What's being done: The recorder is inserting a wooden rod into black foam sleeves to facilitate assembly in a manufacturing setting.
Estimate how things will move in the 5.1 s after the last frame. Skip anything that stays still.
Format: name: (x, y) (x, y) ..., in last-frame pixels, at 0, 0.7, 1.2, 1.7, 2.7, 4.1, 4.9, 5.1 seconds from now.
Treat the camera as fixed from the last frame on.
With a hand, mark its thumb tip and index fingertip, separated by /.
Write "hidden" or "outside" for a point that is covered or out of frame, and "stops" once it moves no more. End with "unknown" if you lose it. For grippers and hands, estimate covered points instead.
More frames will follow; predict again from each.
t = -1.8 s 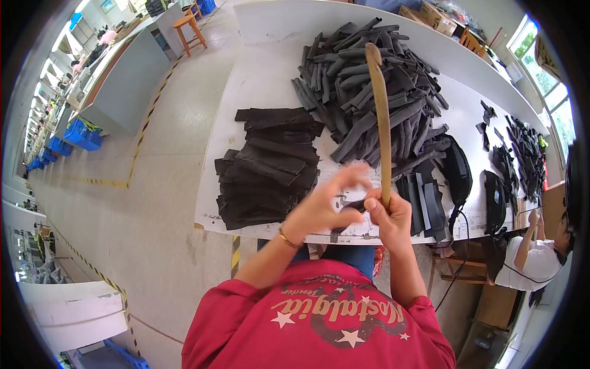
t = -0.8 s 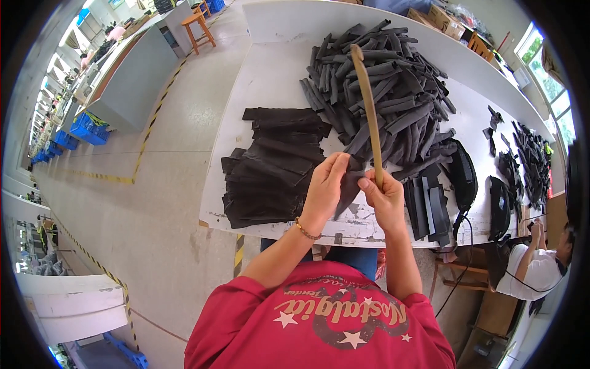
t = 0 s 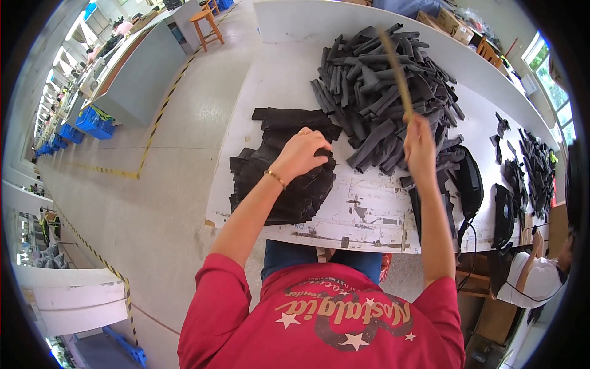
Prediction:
wooden rod: (398, 76) (364, 180) (319, 178) (326, 210) (324, 147) (363, 133) (425, 79) (388, 131)
black sleeve: hidden (319, 155) (319, 179) (316, 190) (354, 205) (353, 191) (359, 160) (360, 153)
left hand: (325, 155)/(328, 148) (328, 158)/(328, 155) (312, 166)/(321, 163) (304, 158)/(311, 160) (366, 189)/(365, 167) (352, 162)/(353, 170) (318, 155)/(319, 146) (323, 167)/(324, 162)
right hand: (413, 124)/(406, 118) (396, 203)/(393, 194) (343, 213)/(339, 205) (344, 245)/(341, 244) (364, 188)/(365, 184) (358, 192)/(358, 195) (427, 109)/(423, 102) (410, 175)/(408, 168)

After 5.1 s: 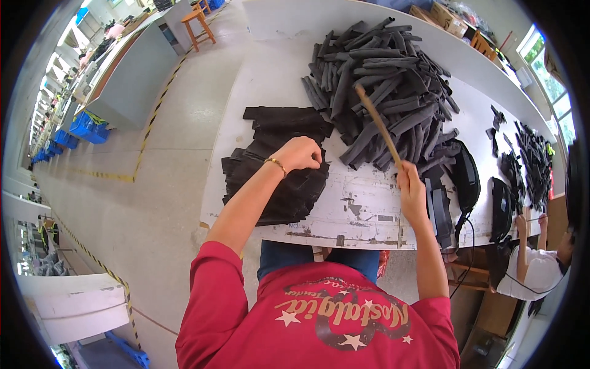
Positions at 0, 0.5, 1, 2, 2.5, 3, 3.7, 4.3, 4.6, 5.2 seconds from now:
wooden rod: (381, 127) (374, 176) (372, 176) (309, 181) (337, 214) (330, 222) (336, 225) (346, 221) (340, 224) (357, 240)
black sleeve: (352, 151) (354, 134) stops
black sleeve: hidden (315, 152) (317, 155) (307, 181) (317, 187) (309, 178) (310, 180) (326, 183) (317, 178) (330, 190)
left hand: (316, 165)/(317, 161) (322, 146)/(319, 147) (323, 151)/(323, 150) (298, 162)/(306, 160) (287, 140)/(305, 140) (290, 156)/(303, 171) (300, 159)/(311, 170) (316, 166)/(335, 173) (307, 155)/(319, 163) (295, 172)/(309, 170)
right hand: (405, 172)/(402, 164) (412, 202)/(410, 195) (410, 200)/(407, 193) (332, 215)/(330, 207) (358, 251)/(354, 255) (352, 263)/(353, 267) (359, 271)/(360, 273) (364, 258)/(364, 260) (361, 267)/(366, 267) (386, 269)/(382, 281)

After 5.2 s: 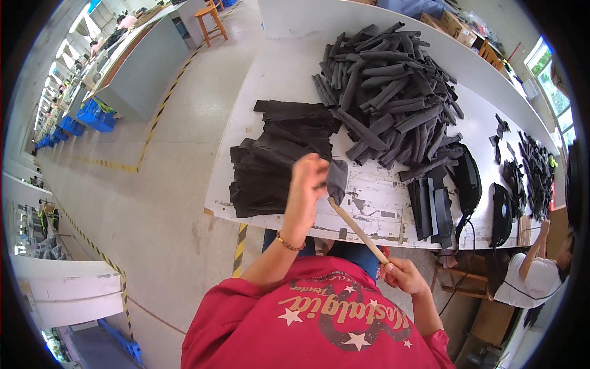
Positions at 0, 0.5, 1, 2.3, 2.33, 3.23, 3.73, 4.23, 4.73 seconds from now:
wooden rod: (360, 233) (397, 182) (428, 137) (380, 148) (381, 149) (396, 136) (467, 36) (434, 46) (362, 174)
black sleeve: (336, 179) (319, 166) (373, 202) (350, 205) (353, 202) (347, 209) (354, 153) (402, 72) (387, 93)
left hand: (304, 159)/(317, 159) (295, 118)/(303, 122) (361, 168)/(364, 161) (341, 165)/(345, 170) (344, 171)/(348, 176) (358, 204)/(359, 205) (344, 186)/(351, 193) (325, 151)/(329, 144) (311, 147)/(311, 145)
right hand: (387, 264)/(383, 276) (383, 248)/(387, 236) (387, 199)/(389, 203) (363, 205)/(363, 214) (364, 203)/(363, 211) (374, 187)/(371, 181) (443, 47)/(430, 49) (413, 70)/(411, 74) (398, 199)/(395, 197)

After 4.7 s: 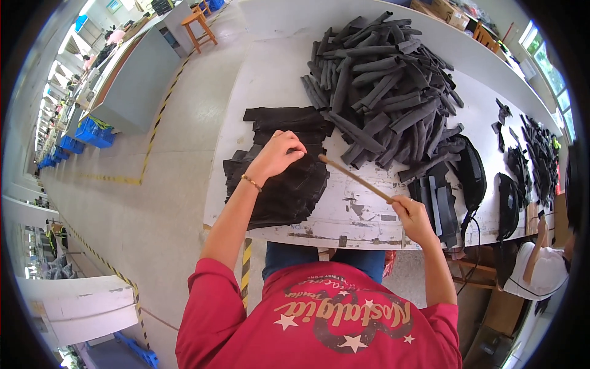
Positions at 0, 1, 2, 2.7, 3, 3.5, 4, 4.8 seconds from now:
wooden rod: (358, 179) (317, 186) (336, 226) (418, 181) (415, 120) (412, 87) (365, 118) (356, 178)
black sleeve: (297, 151) (312, 186) (309, 180) (341, 244) (372, 211) (372, 180) (343, 190) (327, 145)
left hand: (302, 156)/(303, 154) (304, 165)/(312, 166) (303, 153)/(312, 159) (295, 143)/(306, 140) (371, 222)/(374, 230) (340, 216)/(342, 224) (323, 163)/(329, 165) (301, 156)/(301, 155)
right hand: (397, 203)/(394, 200) (337, 226)/(337, 219) (366, 269)/(365, 273) (364, 247)/(362, 246) (386, 177)/(385, 191) (398, 143)/(391, 160) (356, 176)/(360, 180) (398, 203)/(394, 203)

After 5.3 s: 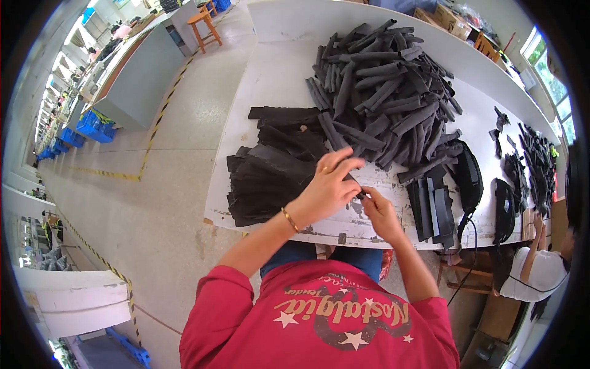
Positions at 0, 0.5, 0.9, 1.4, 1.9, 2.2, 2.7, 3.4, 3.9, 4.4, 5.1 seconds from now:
wooden rod: (336, 164) (321, 176) (324, 206) (335, 212) (374, 156) (311, 135) (359, 158) (452, 83) (365, 119) (394, 77) (346, 191)
black sleeve: (334, 162) (312, 173) (303, 183) (304, 161) (284, 153) (318, 173) (339, 233) (392, 172) (347, 202) (385, 108) (385, 108)
left hand: (347, 186)/(349, 181) (311, 165)/(320, 168) (303, 153)/(311, 162) (282, 159)/(304, 153) (280, 138)/(294, 143) (312, 154)/(326, 162) (302, 144)/(325, 142) (352, 254)/(348, 261) (352, 165)/(356, 170) (303, 168)/(307, 163) (297, 162)/(300, 159)
right hand: (364, 200)/(360, 192) (338, 217)/(336, 207) (338, 242)/(336, 244) (353, 253)/(350, 261) (359, 222)/(364, 215) (332, 189)/(336, 180) (362, 237)/(362, 240) (429, 138)/(420, 141) (364, 184)/(368, 182) (402, 130)/(404, 123) (381, 228)/(375, 226)

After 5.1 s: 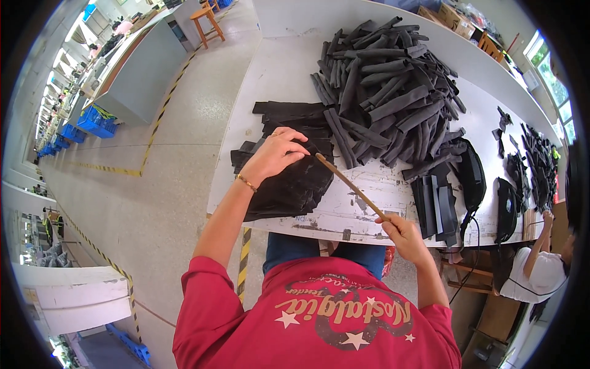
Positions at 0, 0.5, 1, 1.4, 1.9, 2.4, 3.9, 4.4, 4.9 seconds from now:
wooden rod: (351, 186) (331, 166) (318, 202) (351, 211) (348, 250) (375, 109) (382, 55) (368, 188) (328, 158)
black sleeve: (302, 148) (329, 167) (305, 187) (330, 184) (298, 185) (357, 164) hidden hidden hidden
black sleeve: hidden hidden hidden hidden hidden hidden hidden (308, 159) (333, 166)
left hand: (302, 156)/(305, 154) (347, 191)/(348, 183) (295, 152)/(302, 155) (281, 140)/(310, 137) (256, 131)/(271, 135) (346, 168)/(346, 172) (319, 167)/(320, 160) (316, 162)/(317, 159) (342, 187)/(336, 176)
right hand: (386, 224)/(380, 222) (356, 209)/(352, 198) (337, 230)/(334, 229) (364, 248)/(361, 257) (376, 279)/(375, 279) (363, 171)/(361, 170) (407, 103)/(402, 98) (409, 212)/(404, 212) (360, 198)/(352, 193)

